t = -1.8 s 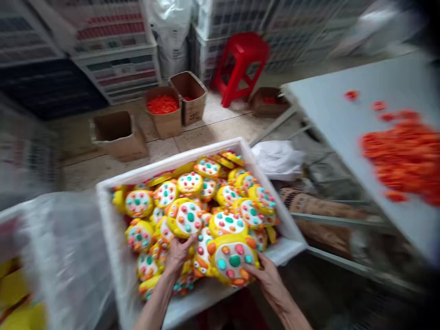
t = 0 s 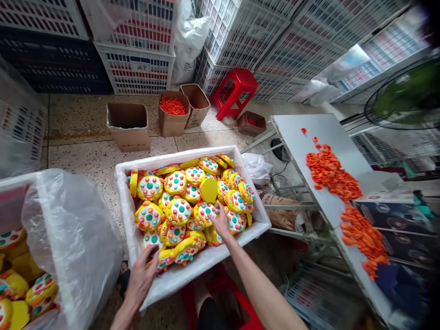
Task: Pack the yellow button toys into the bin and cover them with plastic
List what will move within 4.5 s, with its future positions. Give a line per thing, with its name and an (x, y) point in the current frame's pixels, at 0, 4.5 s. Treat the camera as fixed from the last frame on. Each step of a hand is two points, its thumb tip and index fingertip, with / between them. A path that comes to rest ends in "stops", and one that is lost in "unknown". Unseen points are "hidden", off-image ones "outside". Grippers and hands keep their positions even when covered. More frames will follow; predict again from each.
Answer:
left hand: (159, 251)/(159, 248) (197, 246)/(198, 247)
right hand: (208, 213)/(213, 202) (227, 195)/(226, 196)

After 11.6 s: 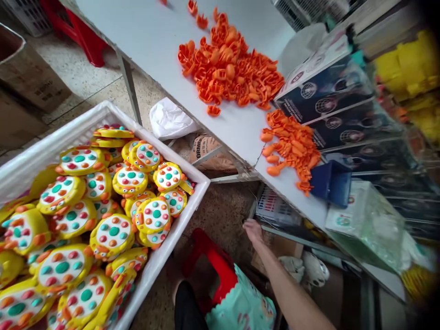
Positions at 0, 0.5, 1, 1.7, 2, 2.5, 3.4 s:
yellow button toy: (63, 268) (63, 268) (63, 268) (63, 268) (63, 268) (63, 268) (71, 277)
yellow button toy: (110, 303) (110, 303) (110, 303) (110, 303) (108, 311) (121, 305) (121, 305)
clear plastic bin liner: (96, 234) (96, 234) (96, 234) (96, 234) (96, 234) (90, 272) (85, 270)
right hand: (242, 216)/(244, 214) (184, 238)/(184, 235) (163, 259)/(164, 255) outside/(121, 306) (107, 319)/(107, 302) (89, 307)/(89, 288) (41, 243)/(39, 224)

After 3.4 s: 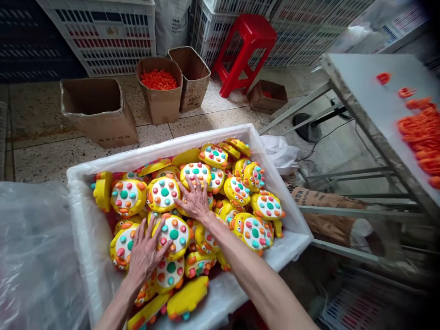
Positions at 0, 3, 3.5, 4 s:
clear plastic bin liner: (189, 238) (183, 282) (194, 273) (180, 316)
right hand: (176, 192)/(179, 177) outside outside unknown

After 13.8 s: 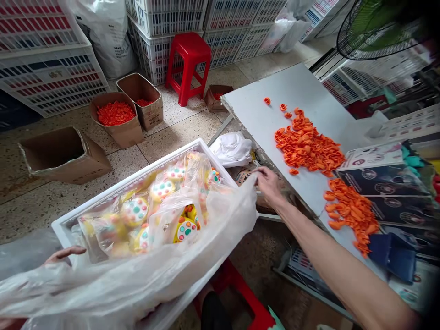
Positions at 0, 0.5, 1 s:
clear plastic bin liner: (148, 252) (152, 238) (154, 227)

